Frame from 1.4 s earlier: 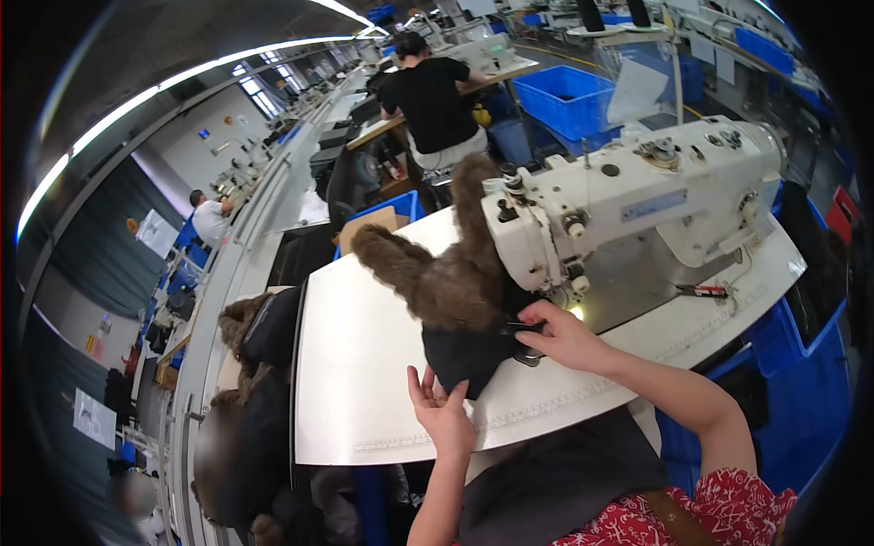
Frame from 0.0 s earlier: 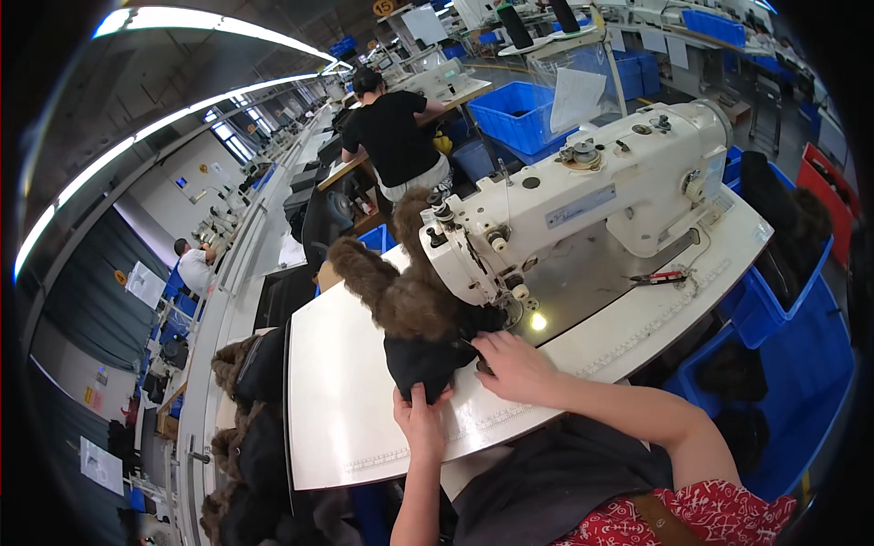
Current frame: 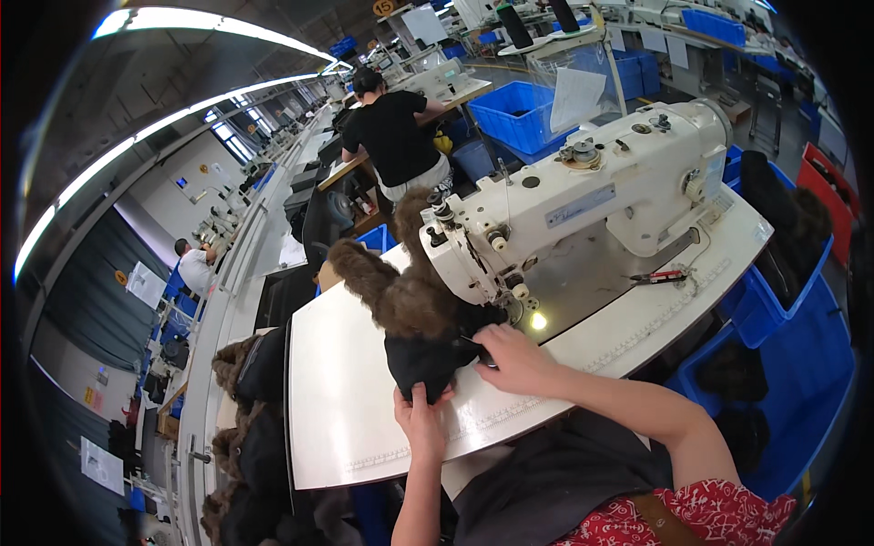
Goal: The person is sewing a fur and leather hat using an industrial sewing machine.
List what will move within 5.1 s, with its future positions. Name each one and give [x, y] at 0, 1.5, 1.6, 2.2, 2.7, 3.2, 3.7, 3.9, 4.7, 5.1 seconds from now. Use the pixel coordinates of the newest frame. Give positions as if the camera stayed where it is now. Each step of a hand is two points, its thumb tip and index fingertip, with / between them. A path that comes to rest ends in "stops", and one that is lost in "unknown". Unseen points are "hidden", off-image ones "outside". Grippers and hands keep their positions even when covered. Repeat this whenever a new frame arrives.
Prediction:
brown fur and black leather hat: [423, 317] [450, 322] [450, 321] [435, 295] [443, 298] [432, 327] [422, 299] [418, 302] [438, 302] [441, 303]
left hand: [418, 381]/[419, 372] [475, 386]/[465, 374] [477, 379]/[468, 365] [436, 364]/[430, 351] [455, 351]/[450, 334] [479, 376]/[470, 345] [455, 344]/[444, 322] [457, 347]/[444, 322] [481, 339]/[465, 332] [489, 340]/[474, 336]
right hand: [478, 369]/[478, 339] [505, 368]/[511, 353] [504, 369]/[511, 356] [493, 357]/[494, 337] [487, 387]/[482, 369] [479, 424]/[469, 377] [508, 359]/[497, 326] [500, 350]/[496, 337] [527, 328]/[499, 325] [511, 339]/[509, 331]

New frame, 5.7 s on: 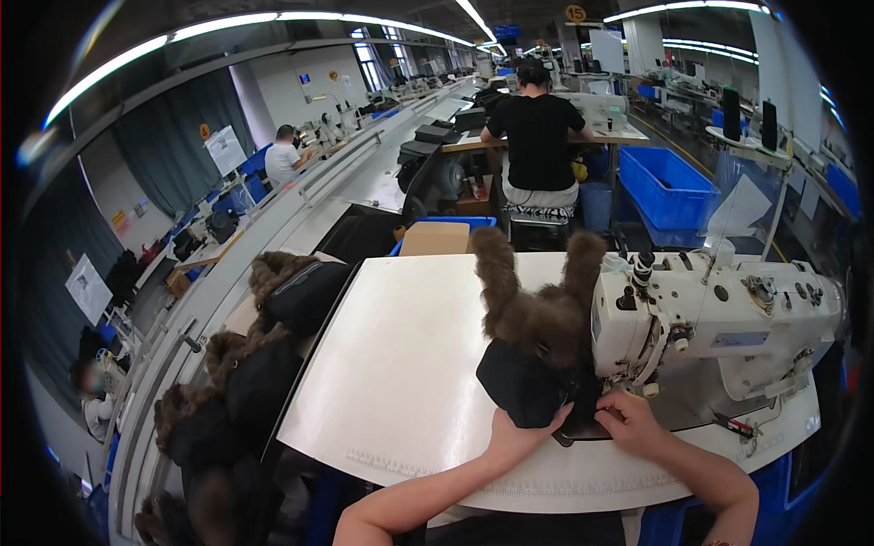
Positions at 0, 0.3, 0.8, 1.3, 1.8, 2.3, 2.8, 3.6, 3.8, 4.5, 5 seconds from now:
brown fur and black leather hat: [542, 341] [538, 348] [519, 378] [511, 364] [499, 352] [511, 346] [520, 343] [516, 366] [514, 373] [502, 351] [491, 344]
left hand: [569, 406]/[553, 399] [568, 408]/[552, 395] [576, 498]/[595, 467] [574, 426]/[578, 412] [557, 422]/[558, 403] [551, 422]/[563, 407] [547, 424]/[562, 410] [560, 433]/[570, 417] [574, 434]/[586, 418] [564, 427]/[578, 408] [564, 417]/[566, 407]
right hand: [596, 417]/[597, 409] [597, 425]/[604, 414] [585, 433]/[594, 421] [601, 429]/[603, 420] [604, 448]/[597, 440] [597, 426]/[592, 406] [580, 414]/[577, 401] [585, 420]/[586, 409] [606, 428]/[605, 422] [599, 442]/[596, 426] [601, 437]/[596, 421]

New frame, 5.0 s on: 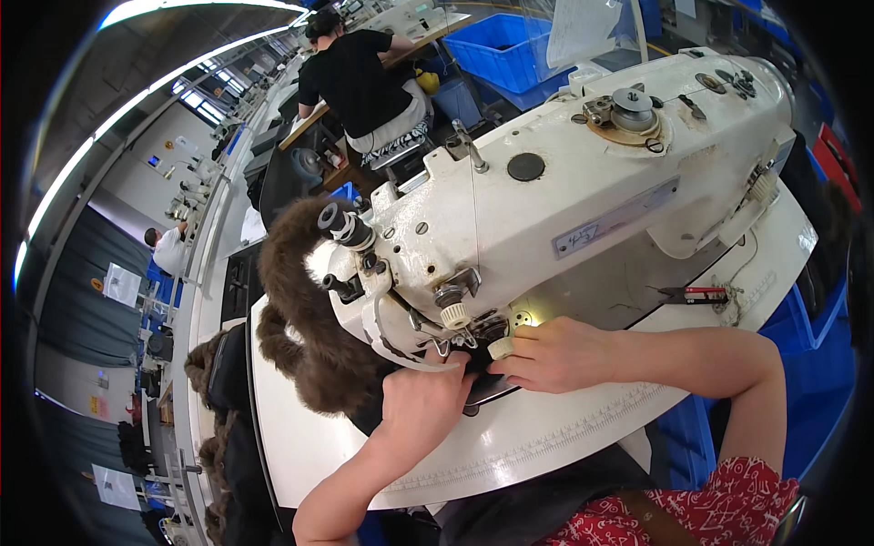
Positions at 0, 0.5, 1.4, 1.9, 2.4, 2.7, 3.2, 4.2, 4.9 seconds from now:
brown fur and black leather hat: [335, 355] [318, 334] [331, 345] [329, 345] [331, 346] [329, 346] [314, 340] [295, 303] [302, 333]
left hand: [464, 379]/[458, 369] [436, 362]/[435, 365] [459, 381]/[460, 363] [476, 392]/[459, 376] [471, 388]/[463, 375] [471, 387]/[466, 376] [454, 382]/[450, 379] [463, 364]/[444, 362] [465, 374]/[472, 358]
right hand: [519, 380]/[499, 370] [517, 386]/[481, 376] [509, 364]/[508, 353] [496, 372]/[513, 361] [505, 376]/[517, 366] [510, 383]/[503, 373] [516, 389]/[514, 381] [507, 404]/[496, 391] [476, 437]/[476, 398]

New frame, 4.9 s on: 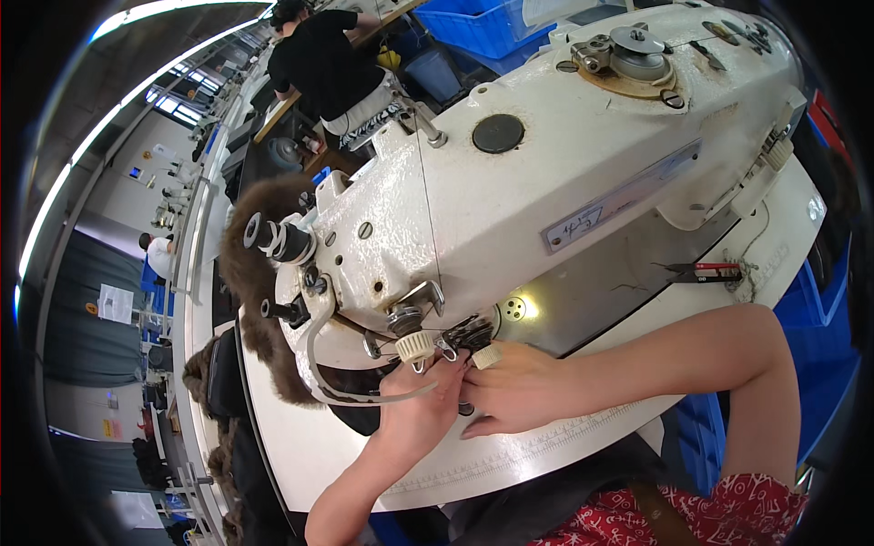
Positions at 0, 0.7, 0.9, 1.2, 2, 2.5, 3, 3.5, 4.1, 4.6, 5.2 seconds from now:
brown fur and black leather hat: [280, 341] [329, 358] [345, 363] [343, 362] [351, 370] [353, 364] [324, 354] [336, 373] [339, 352] [300, 333] [326, 357]
left hand: [457, 369]/[463, 352] [481, 398]/[482, 364] [486, 402]/[487, 359] [488, 400]/[489, 357] [498, 395]/[490, 368] [500, 452]/[507, 420] [441, 384]/[437, 368] [429, 422]/[436, 391] [423, 418]/[414, 429] [440, 362]/[423, 344] [403, 387]/[392, 351]
right hand: [475, 433]/[472, 391] [524, 385]/[519, 374] [532, 353]/[511, 345] [525, 355]/[512, 350] [534, 356]/[535, 344] [513, 357]/[483, 341] [479, 361]/[477, 345] [476, 384]/[472, 365] [474, 385]/[485, 370] [483, 400]/[487, 378] [477, 400]/[481, 375]

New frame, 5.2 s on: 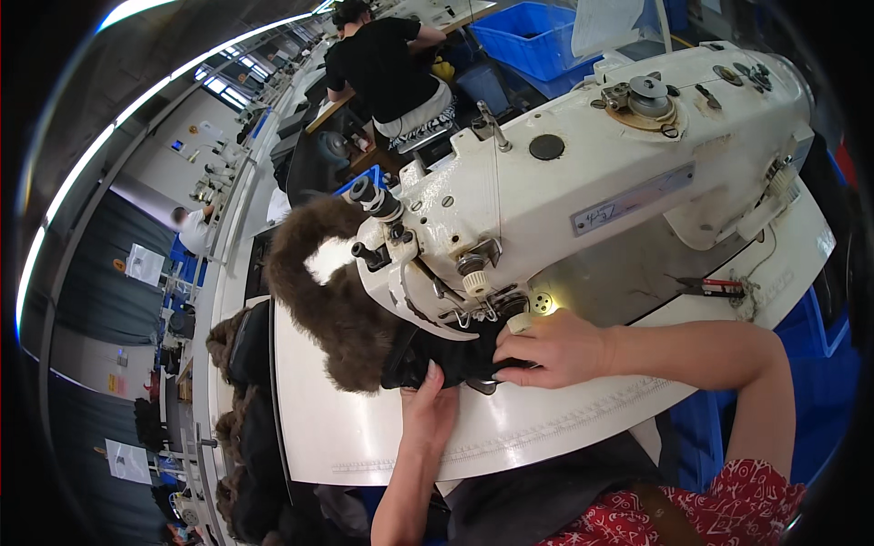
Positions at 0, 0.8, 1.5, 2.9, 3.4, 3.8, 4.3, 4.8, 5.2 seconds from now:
brown fur and black leather hat: [369, 325] [373, 336] [359, 349] [389, 294] [396, 292] [408, 293] [409, 299] [400, 310] [371, 310]
left hand: [435, 362]/[428, 330] [454, 405]/[465, 383] [479, 395]/[470, 355] [454, 361]/[458, 365] [486, 358]/[449, 353] [472, 332]/[458, 353] [460, 384]/[458, 372] [421, 405]/[403, 396] [472, 374]/[485, 345]
right hand: [500, 381]/[506, 358] [499, 373]/[512, 360] [528, 334]/[539, 324] [485, 361]/[503, 347] [491, 351]/[512, 348] [519, 334]/[545, 331] [521, 362]/[532, 345] [511, 373]/[518, 363] [519, 381]/[524, 361]

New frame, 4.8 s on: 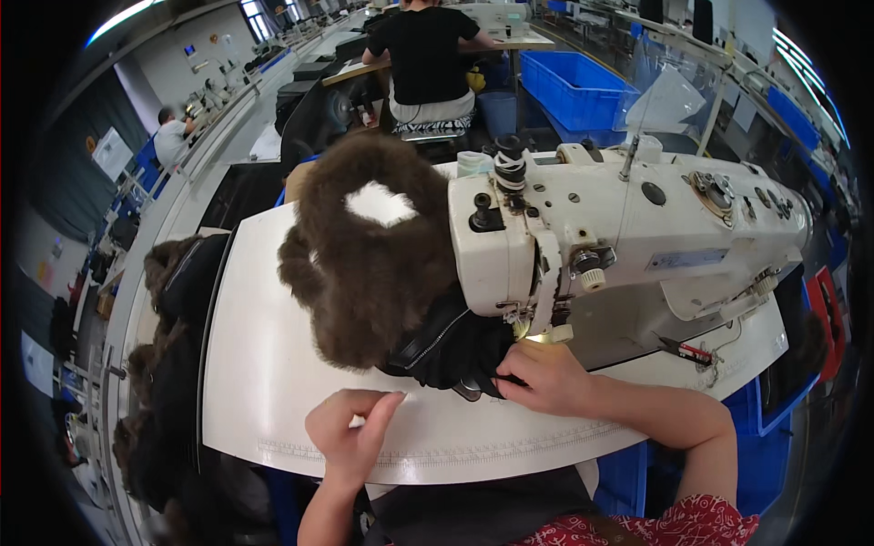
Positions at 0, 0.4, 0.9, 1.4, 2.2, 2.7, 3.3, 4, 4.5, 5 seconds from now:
brown fur and black leather hat: [396, 289] [370, 279] [362, 273] [352, 270] [347, 283] [338, 277] [332, 273] [332, 266] stops
left hand: [402, 397]/[387, 383] [458, 377]/[479, 350] [449, 357]/[455, 342] [451, 354]/[450, 348] [443, 378]/[443, 370] [459, 363]/[459, 348] [458, 388]/[475, 378] [455, 347]/[458, 340] [460, 362]/[460, 346] [459, 361]/[447, 359]
right hand: [495, 385]/[505, 376] [500, 395]/[512, 375] [495, 384]/[505, 371] [496, 381]/[502, 371] [501, 425]/[500, 414] [494, 416]/[492, 404] [504, 385]/[494, 368] [506, 405]/[509, 399] stops

